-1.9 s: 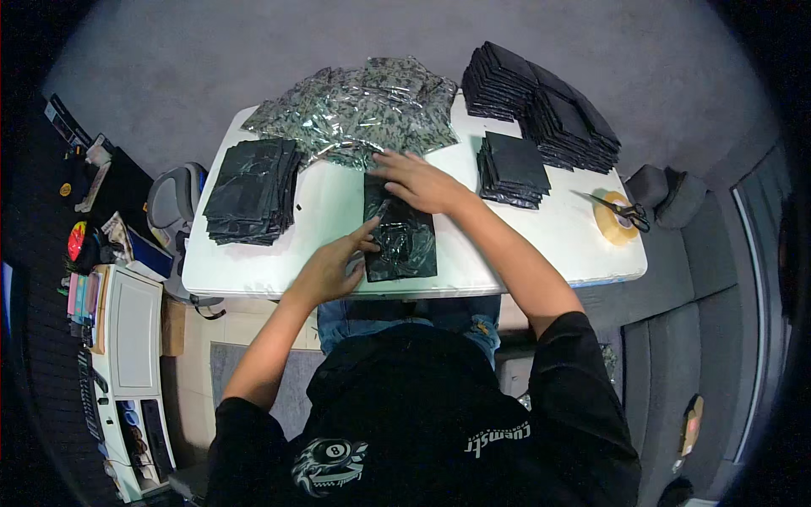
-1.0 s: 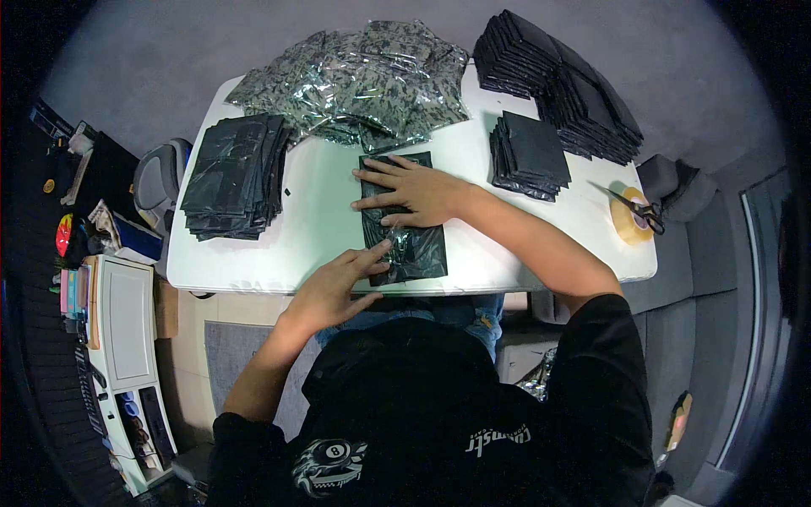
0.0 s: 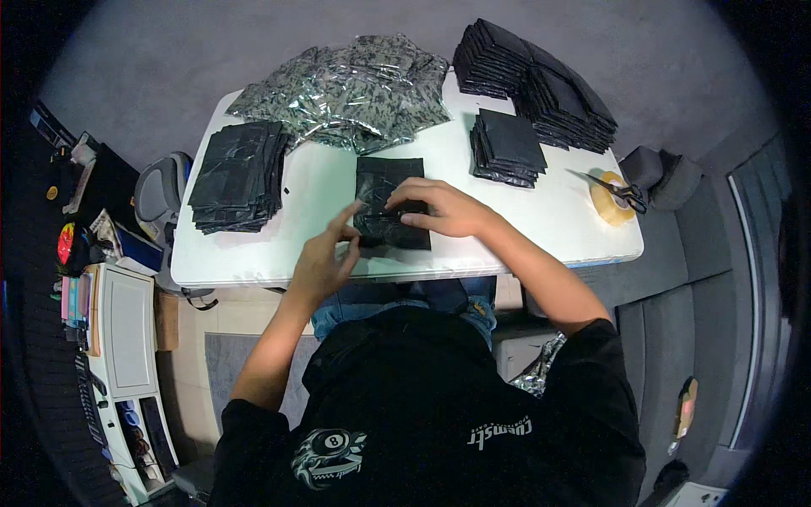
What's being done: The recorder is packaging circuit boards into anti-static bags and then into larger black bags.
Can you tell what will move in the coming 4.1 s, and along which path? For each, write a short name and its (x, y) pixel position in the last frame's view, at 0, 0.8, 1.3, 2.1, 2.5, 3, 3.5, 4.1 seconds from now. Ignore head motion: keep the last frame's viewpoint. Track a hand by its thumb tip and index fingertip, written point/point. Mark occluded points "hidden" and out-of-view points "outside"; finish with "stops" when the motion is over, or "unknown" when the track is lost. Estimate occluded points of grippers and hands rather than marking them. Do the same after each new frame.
black plastic mailer bag: (392, 207) (392, 191) stops
left hand: (356, 246)/(359, 203) (368, 230)/(365, 176) (364, 184)/(347, 151) (359, 172)/(352, 155) (362, 171)/(349, 150) (369, 172)/(355, 148) (365, 173)/(362, 143) (361, 152)/(364, 143)
right hand: (406, 225)/(391, 205) (416, 221)/(422, 220) (410, 177)/(427, 190) (411, 175)/(425, 190) (415, 175)/(427, 187) (416, 176)/(429, 188) (408, 182)/(398, 169) (378, 231)/(380, 187)

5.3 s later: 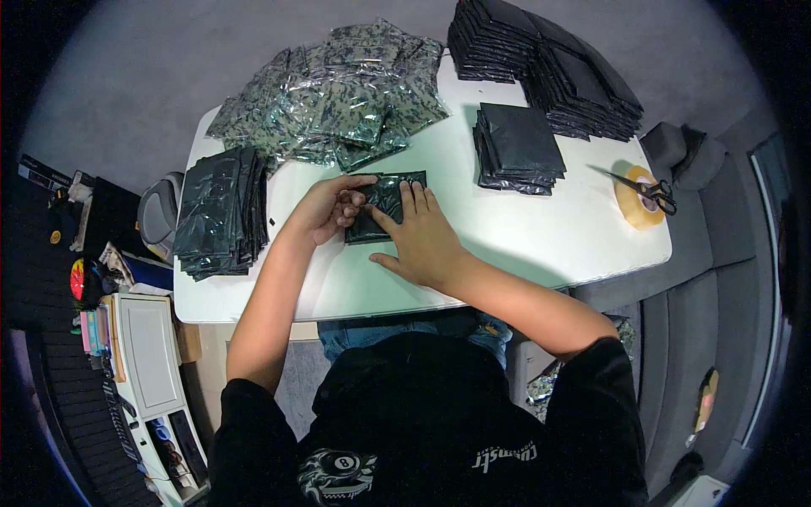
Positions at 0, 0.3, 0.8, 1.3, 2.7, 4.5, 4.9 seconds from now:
black plastic mailer bag: (385, 205) (385, 205) (385, 206) (387, 205) (391, 189) (401, 201) (435, 166)
left hand: (355, 178)/(374, 177) (356, 179)/(372, 181) (357, 174)/(362, 177) (367, 202)/(357, 174) (366, 234)/(364, 221) (369, 176)/(365, 157) (384, 133)/(398, 141)
right hand: (373, 254)/(374, 206) (374, 255)/(374, 206) (377, 260)/(375, 208) (393, 243)/(399, 196) (426, 211)/(416, 197) (412, 190)/(414, 176) (474, 128)/(477, 145)

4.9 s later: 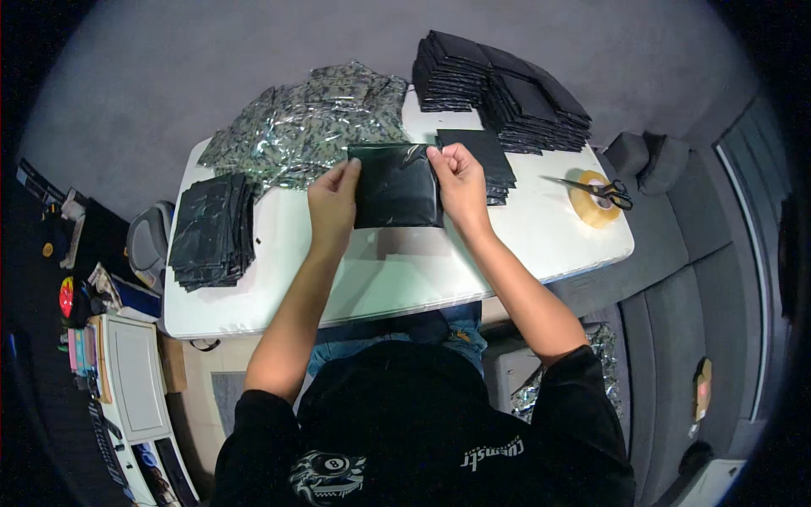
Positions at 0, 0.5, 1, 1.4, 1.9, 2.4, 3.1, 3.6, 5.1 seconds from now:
black plastic mailer bag: (395, 186) (469, 142) (464, 161) (464, 153) (474, 152) stops
green patterned item in shiny clear bag: hidden hidden hidden hidden (321, 168) (321, 152) (331, 237) (341, 227) (340, 236)
left hand: (350, 159)/(363, 166) (424, 121)/(423, 150) (441, 136)/(428, 157) (418, 151)/(412, 162) (300, 175)/(317, 194) (296, 165)/(281, 157) (313, 242)/(298, 222) (309, 240)/(306, 226) unknown
right hand: (426, 149)/(429, 165) (504, 119)/(498, 141) (482, 147)/(500, 145) (475, 159)/(493, 131) (336, 185)/(338, 153) (346, 149)/(344, 133) (357, 232)/(349, 206) (352, 278)/(354, 263) (355, 261)/(361, 219)

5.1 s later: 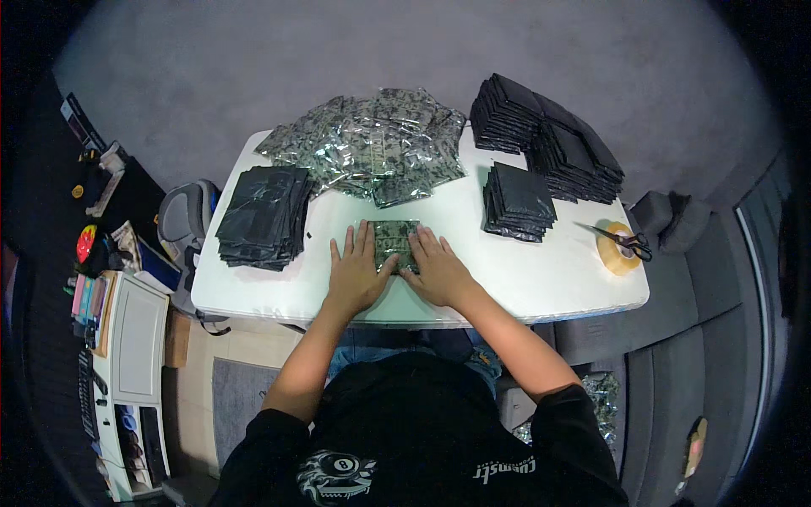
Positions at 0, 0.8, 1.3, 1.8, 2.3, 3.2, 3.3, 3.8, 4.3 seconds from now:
green patterned item in shiny clear bag: (393, 246) (346, 259) stops
black plastic mailer bag: (262, 207) (267, 206) (259, 213) (351, 227) (416, 232) (440, 231) (442, 233) (440, 234) (450, 240)
right hand: (402, 272)/(414, 235) (338, 252)/(338, 238) (322, 240)/(320, 207) (372, 215)/(369, 203) (433, 182)/(431, 171) (432, 193)/(428, 183) (429, 195)/(424, 187) (424, 211)/(441, 192) (440, 227)/(450, 225)

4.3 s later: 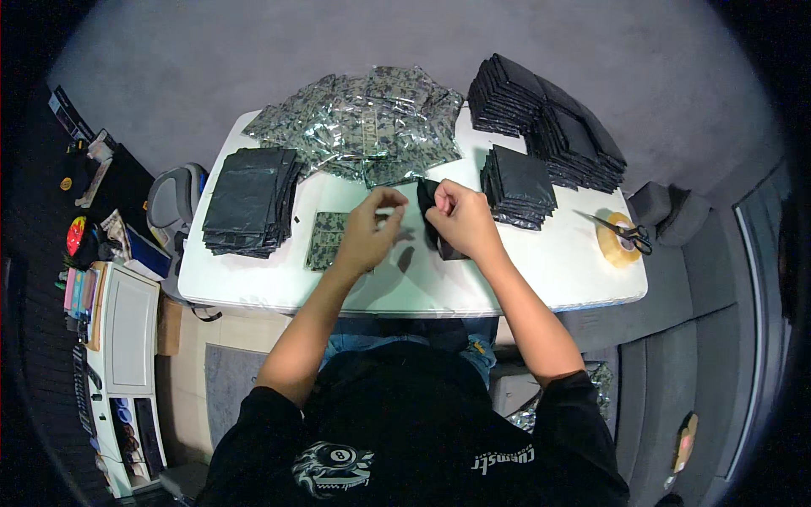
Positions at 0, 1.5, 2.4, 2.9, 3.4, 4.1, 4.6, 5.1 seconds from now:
green patterned item in shiny clear bag: (333, 242) (362, 239) (378, 251) (372, 251) (373, 265) (355, 250) stops
left hand: (400, 213)/(400, 198) (350, 205)/(345, 195) (368, 214)/(365, 208) (372, 212)/(366, 204) (377, 237)/(368, 214) (408, 263)/(411, 250) (408, 265)/(405, 259) (413, 264)/(409, 253)
right hand: (432, 212)/(442, 210) (404, 230)/(417, 233) (404, 222)/(416, 226) (401, 234)/(411, 238) (400, 232)/(410, 237) (414, 215)/(423, 223) (417, 222)/(429, 218) (415, 222)/(426, 220)

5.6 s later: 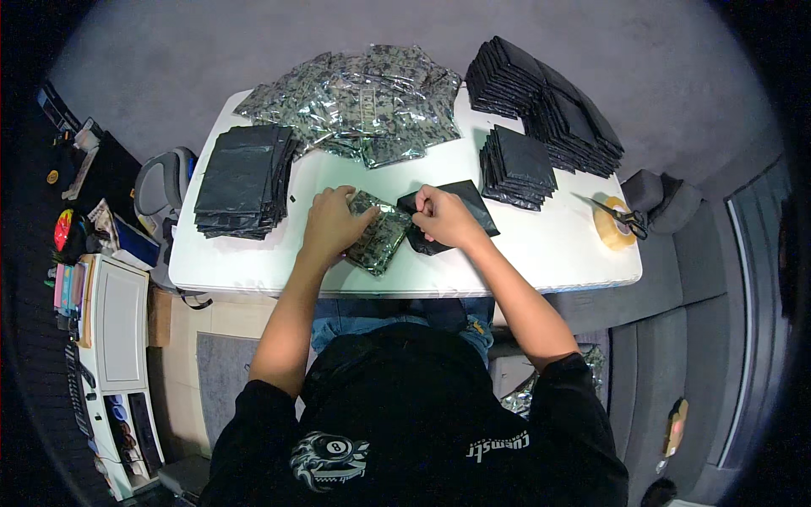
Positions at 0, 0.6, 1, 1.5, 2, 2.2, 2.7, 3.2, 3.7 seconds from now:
green patterned item in shiny clear bag: (374, 233) (380, 226) (388, 230) (393, 234) (384, 234) (383, 241) (382, 244) (373, 240) (384, 229)
left hand: (369, 211)/(352, 197) (391, 256)/(368, 207) (375, 252)/(382, 227) (379, 244)/(395, 219) (386, 205)/(383, 195) (384, 205)/(377, 200) (373, 220)/(377, 205) (362, 210)/(371, 197) (384, 259)/(377, 229)
right hand: (414, 218)/(422, 215) (409, 211)/(417, 206) (408, 211)/(415, 206) (406, 212)/(411, 205) stops

